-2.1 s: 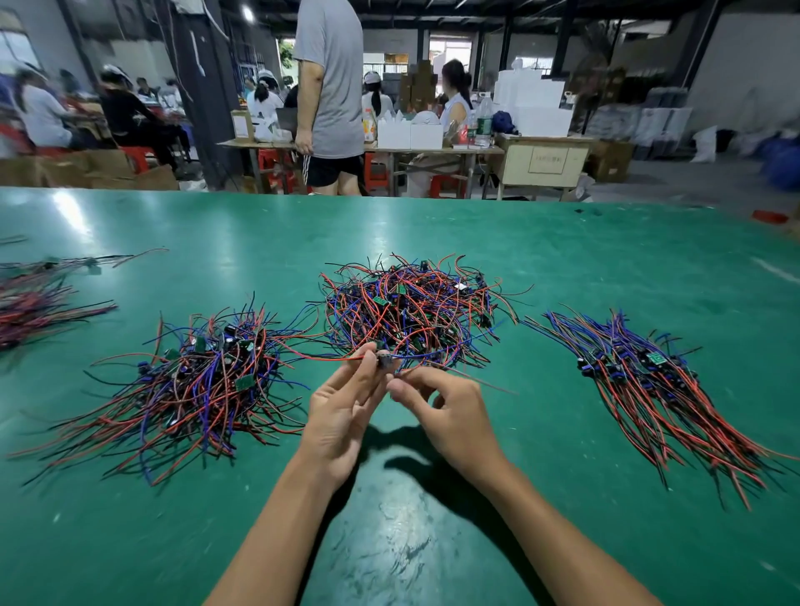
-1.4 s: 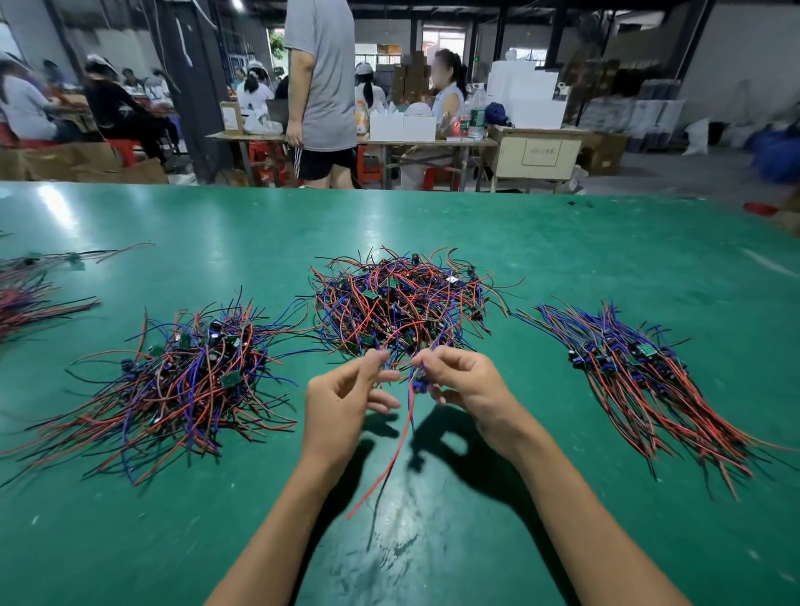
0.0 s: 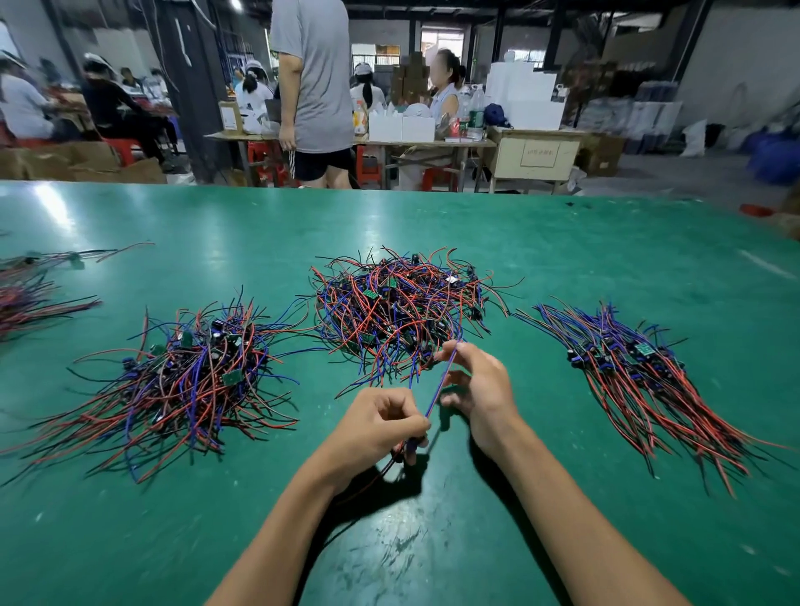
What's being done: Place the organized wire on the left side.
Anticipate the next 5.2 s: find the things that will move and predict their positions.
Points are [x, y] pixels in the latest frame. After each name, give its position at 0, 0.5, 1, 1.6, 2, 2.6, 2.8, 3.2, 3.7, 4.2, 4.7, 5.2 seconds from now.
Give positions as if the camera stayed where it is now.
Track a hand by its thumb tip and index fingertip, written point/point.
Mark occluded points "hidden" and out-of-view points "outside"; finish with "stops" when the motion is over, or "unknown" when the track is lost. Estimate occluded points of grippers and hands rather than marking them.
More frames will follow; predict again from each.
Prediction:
small circuit board with red, black and blue wires: [411, 442] [405, 416] [435, 363] [434, 358] [532, 326] hidden hidden hidden hidden hidden hidden hidden
small circuit board with red, black and blue wires: hidden hidden hidden hidden hidden hidden [425, 345] [409, 340] [397, 343] [394, 360] [258, 252] [227, 343]
left hand: [429, 424]/[417, 432] [415, 396]/[415, 407] [407, 388]/[408, 394] [404, 379]/[402, 382] [412, 387]/[406, 395] [372, 372]/[371, 361] [380, 379]/[387, 371] [388, 365]/[391, 348] [364, 347]/[366, 333] [368, 348]/[372, 347] [262, 244]/[255, 257] [183, 383]/[225, 355]
right hand: [451, 350]/[436, 351] [437, 335]/[412, 349] [464, 336]/[455, 341] [468, 330]/[461, 333] [547, 269]/[529, 269] [431, 338]/[429, 303] [423, 338]/[427, 334] [419, 338]/[419, 328] [414, 350]/[434, 318] [399, 355]/[383, 348] [405, 364]/[409, 319] [398, 372]/[400, 365]

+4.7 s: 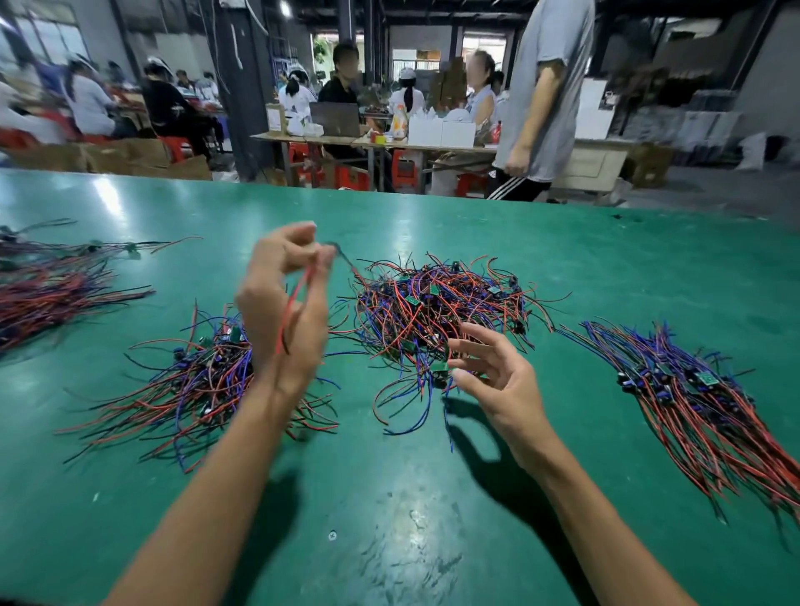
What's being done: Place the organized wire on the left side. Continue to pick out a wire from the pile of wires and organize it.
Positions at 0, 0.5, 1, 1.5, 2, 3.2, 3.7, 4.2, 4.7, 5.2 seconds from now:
small circuit board with red, black and blue wires: [320, 254] [276, 340] hidden hidden hidden hidden hidden hidden hidden hidden
small circuit board with red, black and blue wires: [439, 367] [449, 378] [448, 364] [482, 352] [449, 365] [446, 362] [422, 368] [261, 334] hidden hidden
small circuit board with red, black and blue wires: hidden hidden hidden hidden hidden hidden hidden hidden [478, 364] [449, 366]
left hand: [324, 246]/[316, 259] [233, 377]/[274, 352] [445, 371]/[446, 348] [447, 383]/[457, 386] [458, 378]/[461, 382] [437, 367]/[442, 355] [414, 373]/[411, 361] [260, 341]/[260, 331] [424, 377]/[434, 366] [439, 366]/[434, 346]
right hand: [452, 375]/[459, 329] [442, 382]/[444, 375] [452, 369]/[462, 335] [487, 351]/[486, 336] [464, 353]/[463, 321] [439, 373]/[447, 350] [457, 355]/[444, 357] [464, 375]/[469, 371] [490, 355]/[507, 336] [463, 349]/[498, 336]

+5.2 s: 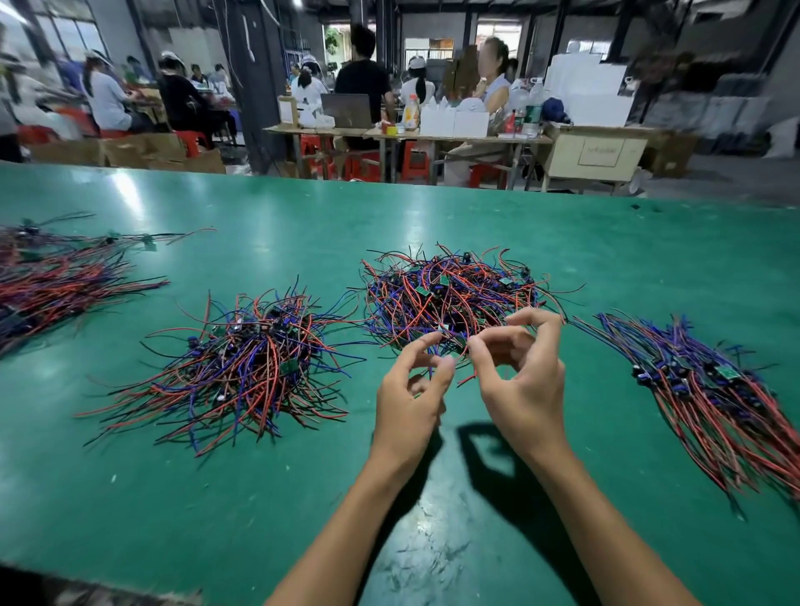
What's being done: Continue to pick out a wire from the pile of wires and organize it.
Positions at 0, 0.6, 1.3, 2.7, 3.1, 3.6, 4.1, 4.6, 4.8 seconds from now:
small circuit board with red, black and blue wires: [458, 356] [261, 297] hidden hidden hidden hidden hidden hidden hidden
small circuit board with red, black and blue wires: hidden hidden [461, 364] [506, 340] [485, 338] [331, 284] hidden hidden hidden
small circuit board with red, black and blue wires: hidden hidden hidden [481, 378] [481, 380] [482, 372] [488, 354] [478, 356] [480, 359]
left hand: [448, 357]/[443, 336] [262, 288]/[265, 309] [447, 345]/[467, 369] [441, 368]/[457, 351] [475, 364]/[476, 343] [333, 307]/[323, 293] [381, 338]/[385, 330] [470, 367]/[476, 367] [471, 372]/[473, 370]
right hand: [472, 339]/[508, 326] [498, 352]/[512, 322] [473, 357]/[481, 366] [512, 337]/[499, 325] [491, 339]/[478, 327] [482, 362]/[486, 357] [491, 347]/[491, 328] [481, 355]/[486, 335] [487, 349]/[488, 321]

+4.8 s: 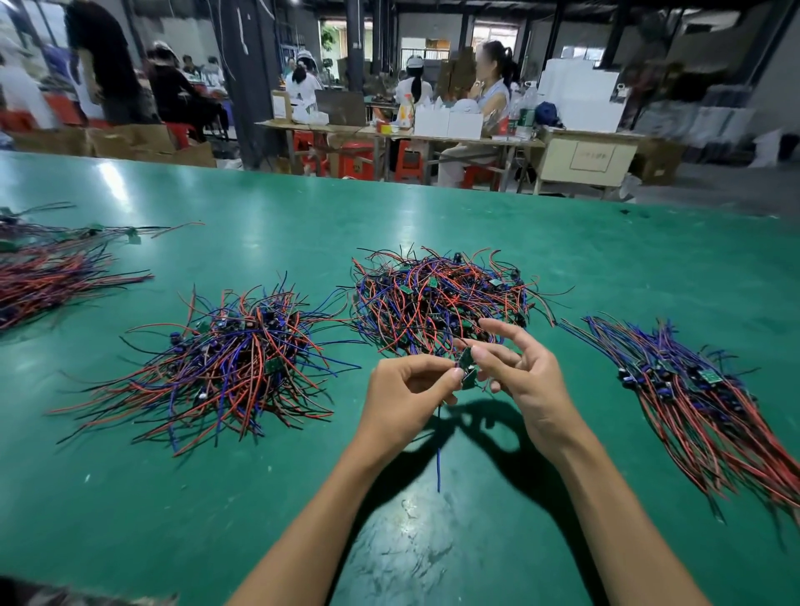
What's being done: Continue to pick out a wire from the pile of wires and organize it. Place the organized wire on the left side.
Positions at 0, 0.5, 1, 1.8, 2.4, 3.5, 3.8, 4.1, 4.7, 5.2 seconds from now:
small circuit board with red, black and blue wires: [468, 360] [456, 367] [454, 366] [464, 361] [447, 402] [444, 400] [445, 399] [450, 398] [458, 433] [450, 405]
left hand: [458, 373]/[460, 371] [441, 371]/[452, 355] [439, 369]/[448, 359] [448, 358]/[447, 353] [450, 386]/[462, 370] [456, 372]/[464, 380] [455, 371]/[465, 379] [458, 375]/[470, 384] [477, 418]/[482, 427] [469, 380]/[484, 390]
right hand: [474, 350]/[477, 322] [464, 359]/[481, 322] [459, 361]/[472, 322] [477, 354]/[487, 318] [509, 323]/[527, 315] [464, 346]/[454, 351] [462, 351]/[441, 351] [465, 352]/[443, 362] [499, 358]/[480, 356] [490, 341]/[461, 341]

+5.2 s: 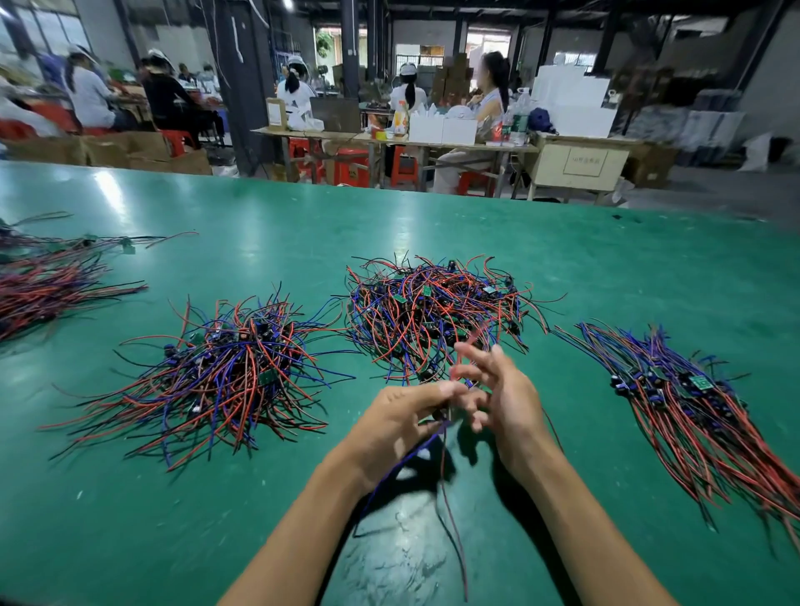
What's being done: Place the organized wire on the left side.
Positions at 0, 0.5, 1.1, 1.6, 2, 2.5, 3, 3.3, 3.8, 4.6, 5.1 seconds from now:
small circuit board with red, black and blue wires: [441, 414] [409, 358] [425, 367] [462, 395] [446, 402] [436, 403] [433, 400] [436, 403] [439, 406] [450, 424] [445, 416]
left hand: [460, 389]/[476, 398] [404, 345]/[417, 341] [425, 366]/[427, 355] [430, 360]/[451, 378] [442, 393]/[457, 387] [442, 388]/[449, 390] [438, 379]/[442, 384] [443, 382]/[446, 385] [446, 389]/[447, 391] [462, 403]/[461, 421] [454, 400]/[463, 406]
right hand: [482, 348]/[454, 349] [421, 371]/[420, 368] [440, 353]/[434, 368] [455, 359]/[456, 383] [462, 357]/[449, 371] [456, 360]/[441, 365] [461, 355]/[444, 358] [456, 353]/[442, 356] [454, 358]/[437, 357] [474, 367]/[451, 366] [481, 344]/[454, 347]

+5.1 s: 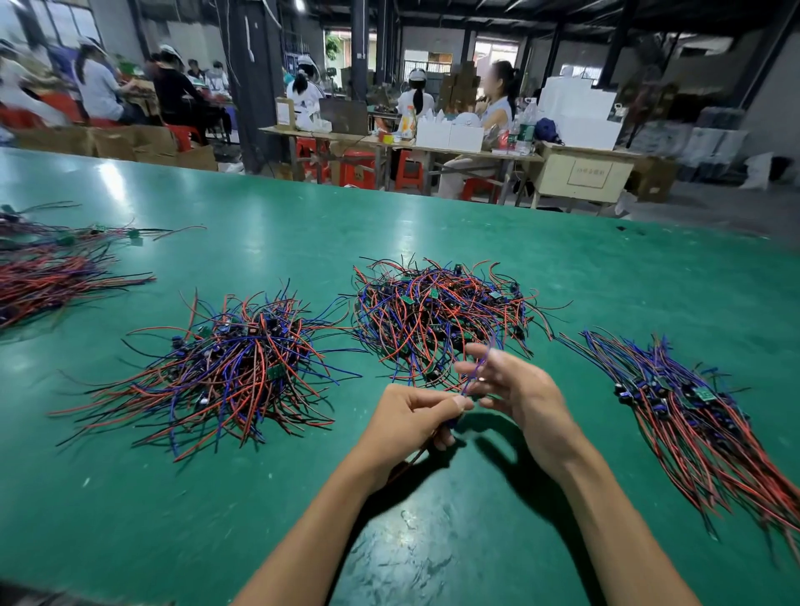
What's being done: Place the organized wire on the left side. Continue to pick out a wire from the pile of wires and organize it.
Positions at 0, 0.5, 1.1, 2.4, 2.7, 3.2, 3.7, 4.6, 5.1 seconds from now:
small circuit board with red, black and blue wires: [452, 419] [481, 374] [478, 372] hidden hidden hidden hidden hidden hidden
small circuit board with red, black and blue wires: hidden [478, 390] [478, 390] [477, 396] [483, 383] [496, 394] [485, 389] [455, 405] [467, 413]
left hand: [462, 404]/[470, 409] [442, 392]/[440, 403] [431, 377]/[442, 374] [434, 389]/[441, 379] [472, 399]/[470, 394] [447, 391]/[475, 386] [483, 399]/[479, 372] [464, 392]/[464, 392] [472, 397]/[477, 408]
right hand: [490, 348]/[463, 351] [510, 349]/[500, 348] [517, 340]/[514, 348] [490, 382]/[492, 384] [500, 378]/[498, 376] [501, 368]/[479, 407] [486, 388]/[489, 390] [466, 388]/[466, 386] [477, 379]/[462, 382]

